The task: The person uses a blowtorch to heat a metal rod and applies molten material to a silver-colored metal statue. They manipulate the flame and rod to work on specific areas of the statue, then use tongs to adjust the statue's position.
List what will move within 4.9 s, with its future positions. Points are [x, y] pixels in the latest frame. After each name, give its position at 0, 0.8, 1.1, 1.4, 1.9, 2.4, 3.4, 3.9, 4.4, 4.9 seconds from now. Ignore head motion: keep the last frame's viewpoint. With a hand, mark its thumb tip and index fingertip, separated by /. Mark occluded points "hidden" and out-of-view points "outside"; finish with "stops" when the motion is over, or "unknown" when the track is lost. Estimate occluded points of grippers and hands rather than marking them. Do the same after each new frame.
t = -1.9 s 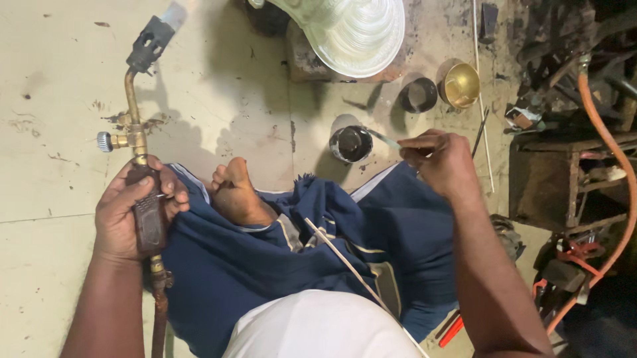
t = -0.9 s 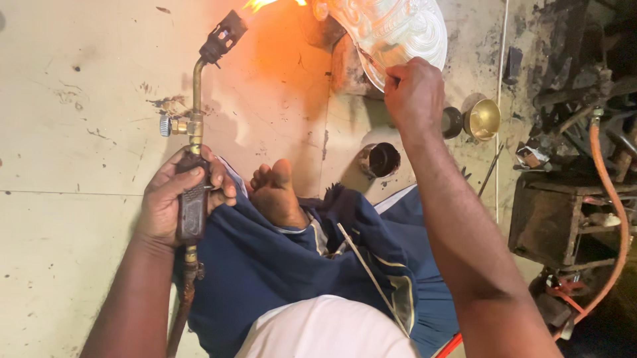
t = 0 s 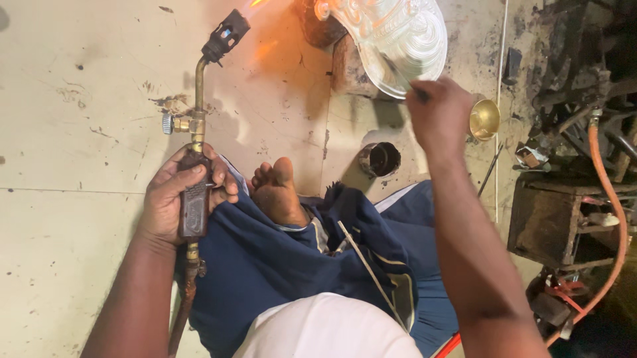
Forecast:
brass blowtorch with brown handle: [197, 136] [202, 135] [199, 131] [200, 130] [175, 129] [179, 128] [183, 126] [181, 126] [219, 117] [283, 87]
metal tweezers: [403, 78] [431, 147] [387, 115] [320, 51] [298, 13] outside [309, 64] [354, 110] [427, 109] [424, 110]
silver statue head: [390, 38] [390, 38] [390, 38] [390, 38] [384, 23] [383, 24] [380, 30] stops
left hand: [198, 166]/[210, 156] [203, 164]/[211, 159] [201, 164]/[210, 153] [201, 165]/[209, 154] [180, 166]/[191, 151] [183, 164]/[195, 152] [187, 165]/[198, 152] [186, 165]/[197, 152] [225, 154]/[229, 144] [286, 116]/[287, 109]
right hand: [412, 92]/[414, 81] [434, 156]/[433, 153] [392, 128]/[390, 124] [318, 66]/[313, 65] [298, 10]/[292, 13] outside [309, 75]/[311, 70] [359, 121]/[357, 114] [427, 117]/[425, 111] [424, 118]/[425, 110]

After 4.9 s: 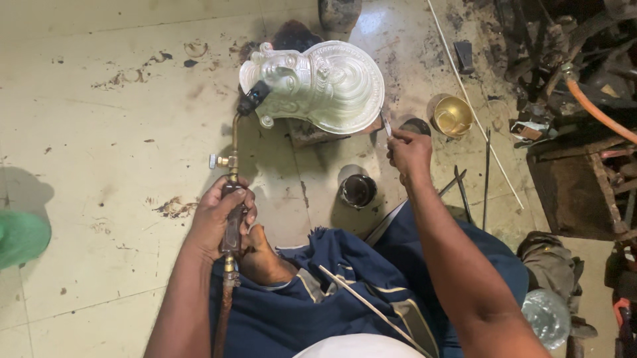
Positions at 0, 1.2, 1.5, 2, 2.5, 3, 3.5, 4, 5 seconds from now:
brass blowtorch with brown handle: [234, 169] [229, 191] [227, 193] [180, 217] [186, 231] [186, 238] [185, 236] [185, 232] [191, 238]
metal tweezers: [388, 131] [377, 102] [397, 117] [410, 175] stops
silver statue head: [314, 87] [300, 80] [302, 89] stops
long thin silver rod: [383, 317] [383, 317] [383, 317] [383, 317] [406, 345] [476, 315] [566, 260] [523, 285] [524, 249]
left hand: [244, 190]/[246, 184] [240, 215]/[240, 209] [238, 218]/[238, 209] [192, 252]/[195, 220] [199, 264]/[174, 230] [197, 265]/[177, 232] [196, 266]/[177, 233] [195, 261]/[177, 229] [208, 277]/[166, 221]
right hand: [390, 138]/[391, 131] [379, 106]/[384, 96] [396, 118]/[397, 110] [417, 182]/[415, 166] outside/[418, 339] [484, 333]/[477, 313] [489, 194]/[480, 184] [458, 243]/[441, 227] [499, 225]/[497, 211]

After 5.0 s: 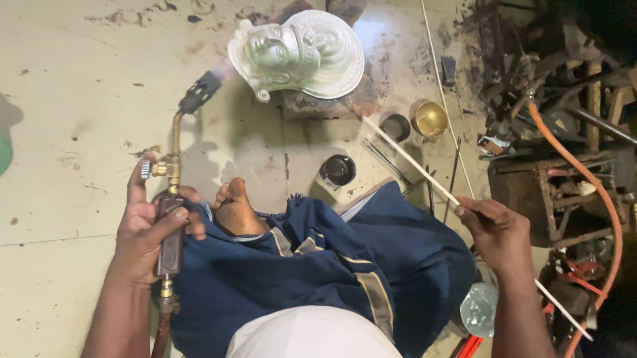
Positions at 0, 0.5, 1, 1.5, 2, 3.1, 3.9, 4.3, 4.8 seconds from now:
brass blowtorch with brown handle: [174, 174] [246, 167] [282, 154] [278, 162] [275, 162] [275, 160] [273, 159] [275, 160] [275, 149]
long thin silver rod: [476, 223] [447, 184] [449, 188] [446, 186] [444, 185] [444, 185] [449, 185] [458, 175] [468, 161]
left hand: [186, 214]/[151, 154] [226, 150]/[241, 153] [274, 131]/[280, 140] [270, 137]/[275, 149] [269, 126]/[263, 145] [265, 126]/[260, 143] [263, 127]/[259, 142] [277, 153]/[272, 160] [271, 175]/[244, 126]
right hand: [458, 210]/[458, 199] [421, 166]/[422, 157] [421, 171]/[423, 163] [419, 168]/[423, 162] [416, 167]/[420, 163] [417, 168]/[420, 162] [420, 168]/[424, 162] [436, 169]/[438, 157] [453, 164]/[450, 151]

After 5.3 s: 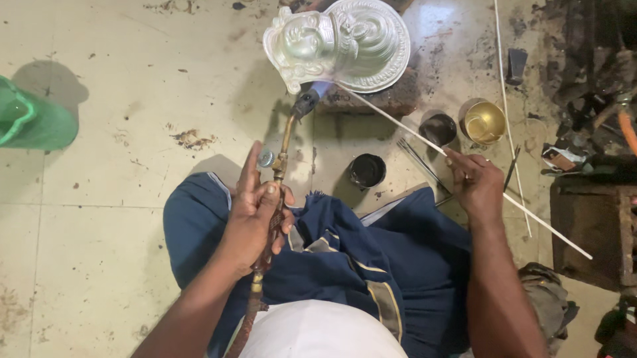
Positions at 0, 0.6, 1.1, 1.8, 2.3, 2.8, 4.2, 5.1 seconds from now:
brass blowtorch with brown handle: [280, 171] [287, 174] [295, 172] [287, 167] [288, 166] [291, 165] stops
long thin silver rod: [465, 169] [465, 149] [459, 151] [457, 150] [457, 151] stops
left hand: [278, 186]/[255, 143] [283, 178]/[275, 151] [289, 164]/[287, 150] [279, 157]/[278, 145] [281, 156]/[280, 144] [283, 154]/[281, 138] [286, 155]/[283, 140] [291, 157]/[277, 134]
right hand: [454, 165]/[448, 148] [467, 152]/[454, 136] [459, 152]/[449, 136] [450, 147]/[444, 135] [448, 147]/[443, 136] [446, 145]/[442, 135] stops

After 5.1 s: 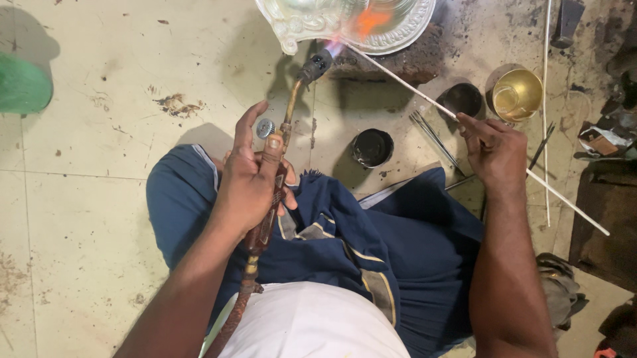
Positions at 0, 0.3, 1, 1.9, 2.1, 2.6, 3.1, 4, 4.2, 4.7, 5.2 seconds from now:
left hand: [279, 138]/[265, 107] [273, 135]/[272, 120] [273, 135]/[274, 117] [274, 136]/[273, 121] [274, 135]/[273, 120] [273, 135]/[273, 118] [279, 138]/[262, 107] [276, 135]/[268, 113] [280, 139]/[264, 108] [283, 141]/[266, 108] [275, 139]/[268, 113]

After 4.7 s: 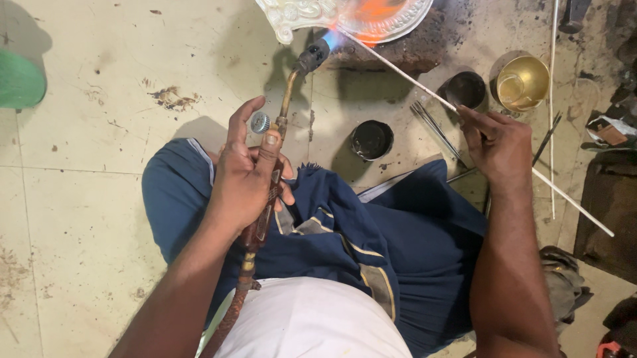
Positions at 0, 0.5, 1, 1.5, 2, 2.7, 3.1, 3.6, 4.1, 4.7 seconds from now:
left hand: [278, 134]/[261, 100] [270, 132]/[263, 105] [270, 133]/[267, 110] [267, 132]/[265, 114] [269, 132]/[262, 103] [269, 132]/[261, 103] [267, 132]/[262, 107] stops

